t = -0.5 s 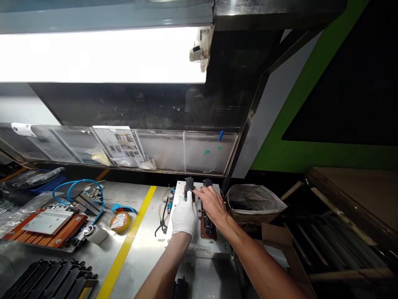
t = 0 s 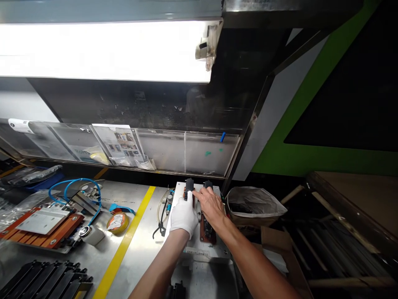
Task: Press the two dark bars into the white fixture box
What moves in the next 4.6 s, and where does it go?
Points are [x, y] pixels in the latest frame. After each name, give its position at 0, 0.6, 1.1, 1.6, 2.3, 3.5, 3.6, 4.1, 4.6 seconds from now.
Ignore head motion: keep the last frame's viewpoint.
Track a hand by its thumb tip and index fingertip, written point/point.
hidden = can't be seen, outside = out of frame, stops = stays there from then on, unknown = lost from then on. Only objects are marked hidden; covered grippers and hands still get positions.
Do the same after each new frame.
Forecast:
cream-handled utility knife: [199, 195] [200, 194] [197, 195] [198, 194] [198, 214] [196, 210] [197, 212] [196, 213] [200, 206]
left hand: [192, 206]/[191, 191] [190, 204]/[191, 193] [191, 204]/[191, 195] [193, 205]/[193, 190] [188, 228]/[186, 216] [190, 217]/[187, 208] [189, 220]/[187, 209] [188, 220]/[187, 211] [190, 220]/[188, 206]
right hand: [200, 198]/[193, 196] [202, 197]/[193, 192] [199, 197]/[193, 196] [198, 195]/[193, 194] [204, 217]/[192, 210] [200, 212]/[191, 208] [201, 215]/[191, 210] [199, 216]/[192, 215] [208, 210]/[196, 199]

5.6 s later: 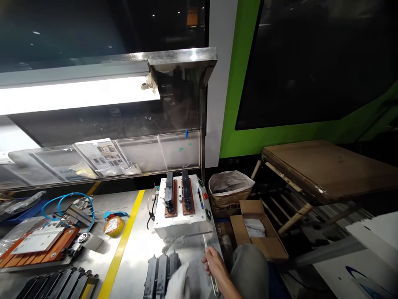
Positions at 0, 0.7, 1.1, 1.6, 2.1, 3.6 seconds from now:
cream-handled utility knife: [210, 264] [203, 266] [192, 245] [194, 241] [196, 242] [198, 256]
right hand: [203, 243]/[201, 250] [196, 248]/[194, 253] [189, 241]/[186, 238] [192, 238]/[188, 238] [193, 239]/[190, 236] [200, 259]/[198, 254]

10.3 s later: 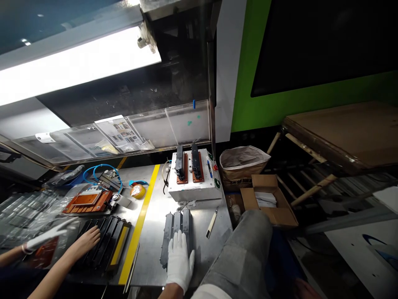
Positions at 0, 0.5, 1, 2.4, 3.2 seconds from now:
left hand: [191, 249]/[184, 234] [178, 245]/[174, 233] [162, 258]/[158, 239] [174, 236]/[173, 226] [165, 251]/[167, 244]

